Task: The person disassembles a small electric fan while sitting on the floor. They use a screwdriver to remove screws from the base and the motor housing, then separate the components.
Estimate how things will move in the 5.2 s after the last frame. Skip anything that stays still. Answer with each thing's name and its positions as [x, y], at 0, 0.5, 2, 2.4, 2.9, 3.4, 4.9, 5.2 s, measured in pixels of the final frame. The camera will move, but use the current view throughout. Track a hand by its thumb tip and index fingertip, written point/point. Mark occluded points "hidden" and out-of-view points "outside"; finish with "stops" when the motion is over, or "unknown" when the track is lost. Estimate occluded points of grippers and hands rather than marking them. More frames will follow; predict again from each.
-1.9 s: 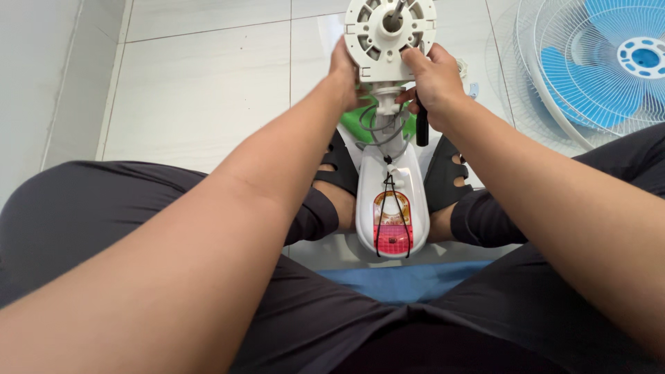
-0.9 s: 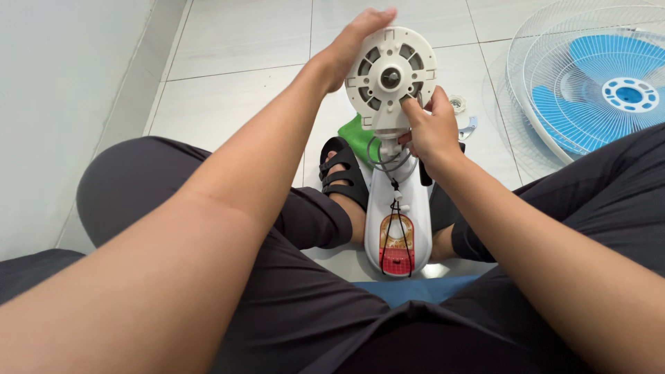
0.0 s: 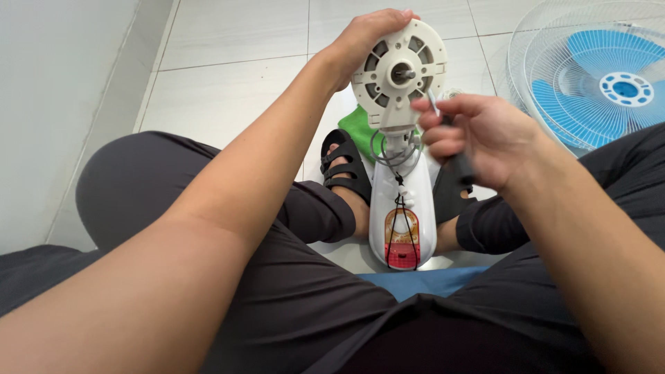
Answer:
black-handled screwdriver: [449, 140] [423, 134] [430, 106] [432, 104] [439, 107] [426, 115] [427, 108] [422, 105]
left hand: [406, 13]/[419, 21] [406, 11]/[416, 23] [410, 5]/[411, 36] [410, 6]/[411, 35] [407, 8]/[413, 23] [403, 14]/[421, 14] stops
right hand: [435, 101]/[405, 106] [414, 114]/[397, 119] [438, 97]/[415, 117] [424, 100]/[427, 113] [437, 97]/[431, 118] [431, 131]/[436, 121] [424, 105]/[422, 121] [420, 116]/[431, 115]

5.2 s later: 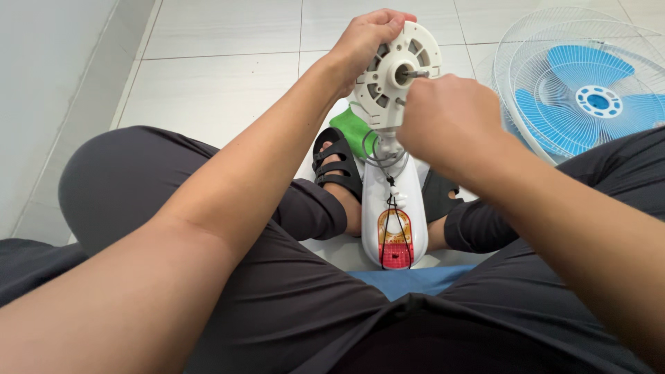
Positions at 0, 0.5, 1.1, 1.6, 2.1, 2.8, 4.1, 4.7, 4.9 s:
white fan with round motor housing: [398, 78] [401, 79] [399, 79] [400, 81] [399, 80] [401, 81] [399, 86] stops
black-handled screwdriver: [418, 110] [426, 112] [420, 111] [426, 113] [421, 117] [423, 124] [419, 140] [414, 162] [419, 162]
right hand: [416, 121]/[426, 120] [413, 110]/[410, 121] [414, 123]/[420, 132] [421, 103]/[415, 113] [412, 108]/[403, 123] [433, 120]/[423, 122] [408, 115]/[399, 127] [419, 143]/[409, 154] [412, 127]/[400, 143]

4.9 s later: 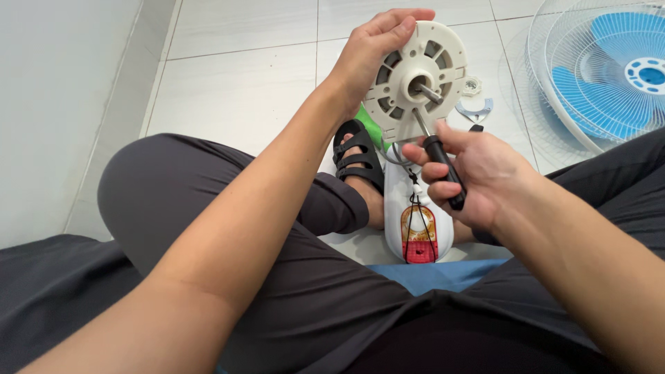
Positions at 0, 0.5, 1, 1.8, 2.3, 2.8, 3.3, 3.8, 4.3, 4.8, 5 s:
black-handled screwdriver: [437, 158] [436, 164] [441, 166] [425, 166] [425, 163] [434, 159] stops
left hand: [412, 23]/[432, 18] [411, 25]/[432, 20] [388, 6]/[433, 17] [404, 24]/[427, 18] stops
right hand: [430, 122]/[417, 138] [424, 131]/[418, 141] [425, 141]/[426, 150] [430, 147]/[424, 152] [428, 143]/[415, 147] [413, 141]/[420, 143] [434, 137]/[414, 145] [441, 133]/[417, 146] [437, 135]/[418, 146] [439, 134]/[424, 142] [428, 122]/[412, 134]

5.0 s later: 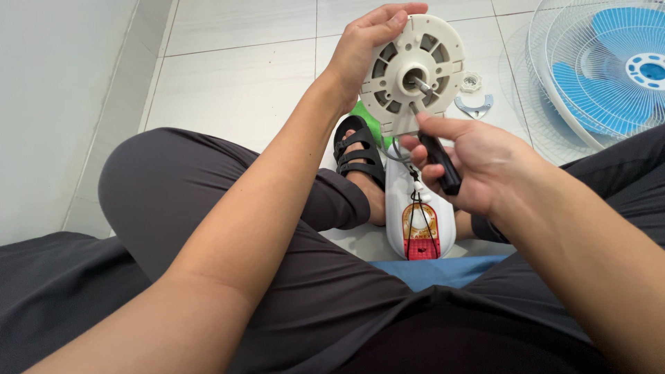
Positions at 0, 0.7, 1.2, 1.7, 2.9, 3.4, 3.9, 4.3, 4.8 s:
black-handled screwdriver: [432, 148] [427, 152] [428, 151] [429, 151] [431, 150] [429, 145] [429, 139] [433, 131] [446, 146]
right hand: [427, 116]/[412, 128] [432, 129]/[417, 142] [434, 130]/[420, 142] [431, 131]/[422, 138] [435, 126]/[417, 142] [433, 124]/[419, 134] [429, 114]/[419, 123] [429, 115]/[410, 108] [438, 121]/[428, 121]

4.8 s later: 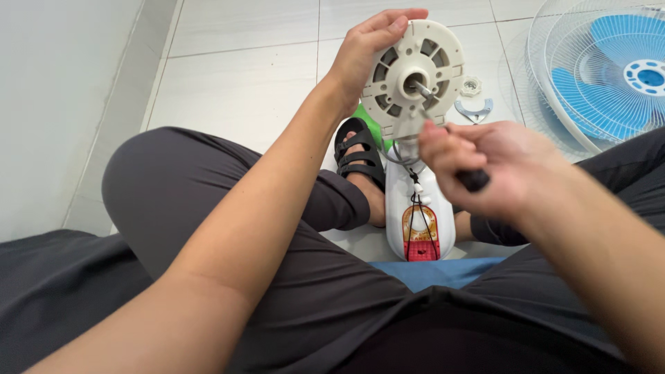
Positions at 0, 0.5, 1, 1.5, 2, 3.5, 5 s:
black-handled screwdriver: [450, 149] [472, 97] [459, 94] [447, 78] [445, 76] [453, 63] [450, 69]
left hand: [404, 22]/[426, 18] [404, 25]/[429, 19] [407, 28]/[432, 18] [409, 58]/[432, 14] [408, 62]/[432, 16] [406, 60]/[429, 17] [395, 59]/[424, 21]
right hand: [442, 123]/[432, 123] [455, 73]/[445, 77] [439, 75]/[438, 78] [452, 84]/[457, 65] [450, 72]/[451, 62] [455, 57]/[489, 73] [440, 74]/[479, 54]

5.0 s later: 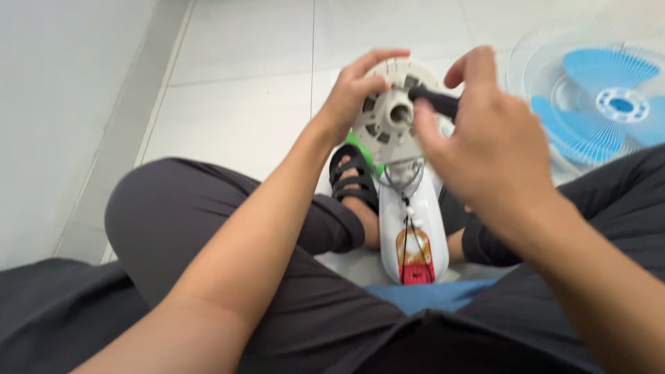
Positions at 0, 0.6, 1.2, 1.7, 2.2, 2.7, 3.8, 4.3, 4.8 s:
black-handled screwdriver: [432, 100] [435, 93] [433, 96] [429, 92] [425, 93] [416, 103] [423, 104] [424, 104] [416, 92]
left hand: [384, 87]/[410, 53] [382, 96]/[407, 63] [388, 94]/[407, 62] [388, 93]/[406, 61] [371, 66]/[406, 60] [374, 65]/[407, 59] stops
right hand: [423, 104]/[459, 86] [428, 94]/[468, 73] [432, 93]/[463, 103] [431, 91]/[466, 93] [431, 92]/[461, 101] [413, 116]/[432, 106] [393, 109]/[410, 94] [391, 98]/[411, 98] [406, 103]/[423, 74]

